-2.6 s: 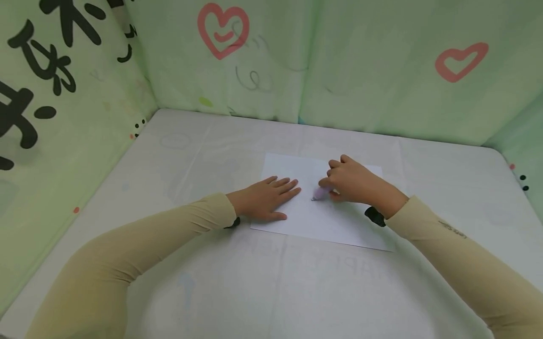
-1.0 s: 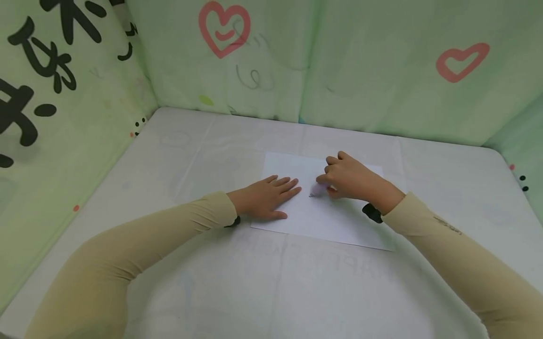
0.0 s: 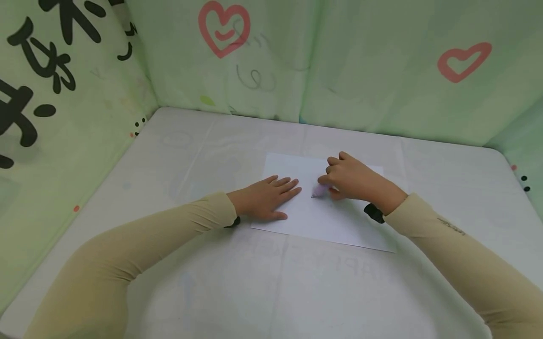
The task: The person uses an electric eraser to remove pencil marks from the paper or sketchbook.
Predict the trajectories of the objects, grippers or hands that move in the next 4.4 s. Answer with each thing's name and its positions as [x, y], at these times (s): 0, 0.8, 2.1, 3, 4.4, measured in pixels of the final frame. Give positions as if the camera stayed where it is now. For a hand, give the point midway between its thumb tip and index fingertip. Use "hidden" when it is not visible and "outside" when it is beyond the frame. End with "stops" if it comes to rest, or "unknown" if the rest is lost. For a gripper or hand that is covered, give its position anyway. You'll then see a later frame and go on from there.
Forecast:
light purple electric eraser: [321, 189] [321, 189] [323, 188] [328, 190] [345, 194]
right hand: [335, 186] [335, 186] [336, 186] [341, 187] [360, 189]

